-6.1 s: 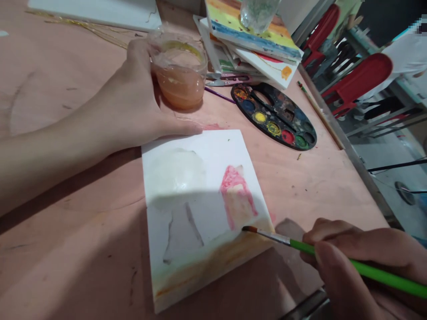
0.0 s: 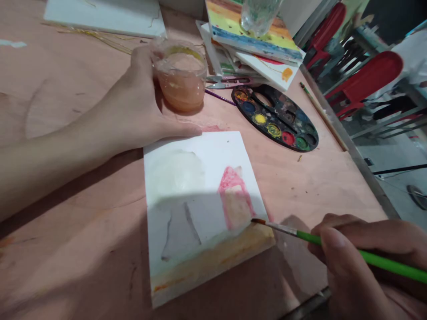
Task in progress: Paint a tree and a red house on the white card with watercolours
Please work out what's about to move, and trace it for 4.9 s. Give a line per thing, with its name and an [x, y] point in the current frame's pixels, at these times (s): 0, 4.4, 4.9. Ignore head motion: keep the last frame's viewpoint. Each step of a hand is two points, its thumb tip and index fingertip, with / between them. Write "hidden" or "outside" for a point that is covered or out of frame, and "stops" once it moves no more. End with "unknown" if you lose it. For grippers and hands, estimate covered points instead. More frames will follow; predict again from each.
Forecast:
green-handled paintbrush: [344, 249] [349, 254] [362, 248]
right hand: [316, 229]/[331, 265] [308, 236]/[327, 275] [331, 235]/[348, 259]

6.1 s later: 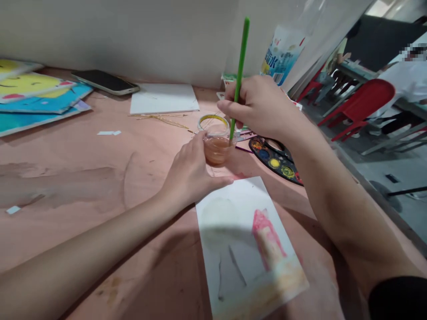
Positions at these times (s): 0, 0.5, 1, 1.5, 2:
green-handled paintbrush: [239, 84] [222, 96] [228, 100] [280, 36] [290, 30]
left hand: [229, 179]/[211, 133] [224, 164]/[218, 146] [221, 163]/[215, 146] [221, 164]/[214, 143] [221, 164]/[212, 142]
right hand: [219, 109]/[233, 120] [190, 117]/[214, 131] [206, 112]/[229, 125] [218, 70]/[263, 95] [219, 59]/[260, 95]

